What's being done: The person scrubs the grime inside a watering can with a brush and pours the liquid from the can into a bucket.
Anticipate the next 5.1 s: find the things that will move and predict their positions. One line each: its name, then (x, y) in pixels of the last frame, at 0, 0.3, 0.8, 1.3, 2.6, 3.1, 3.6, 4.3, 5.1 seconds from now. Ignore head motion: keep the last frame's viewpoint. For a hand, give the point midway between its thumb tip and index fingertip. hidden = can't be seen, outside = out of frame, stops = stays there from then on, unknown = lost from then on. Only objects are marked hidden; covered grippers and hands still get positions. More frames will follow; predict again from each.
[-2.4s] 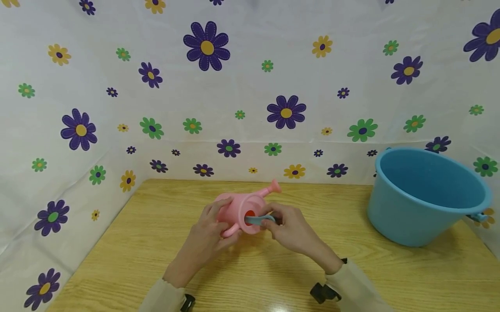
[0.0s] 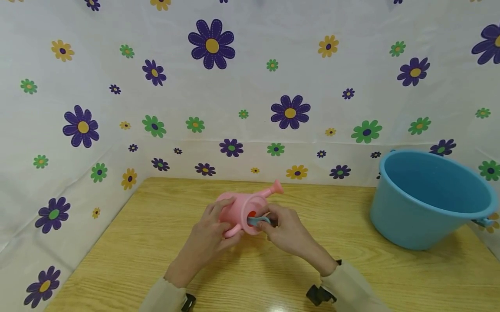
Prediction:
right hand: (250, 219) (250, 219) (255, 219) (254, 218) (257, 212) (264, 214) (261, 215) (254, 212) (251, 214)

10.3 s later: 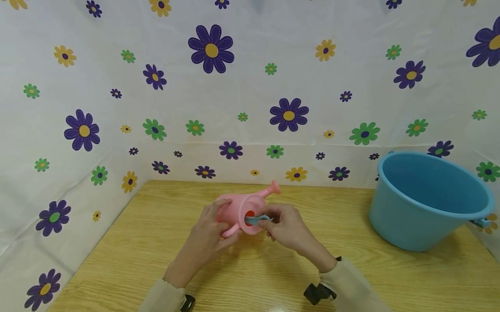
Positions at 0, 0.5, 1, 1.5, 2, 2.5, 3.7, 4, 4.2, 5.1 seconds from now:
right hand: (248, 217) (247, 218) (251, 216) (258, 216) (257, 216) (252, 216) (253, 217) (258, 217) stops

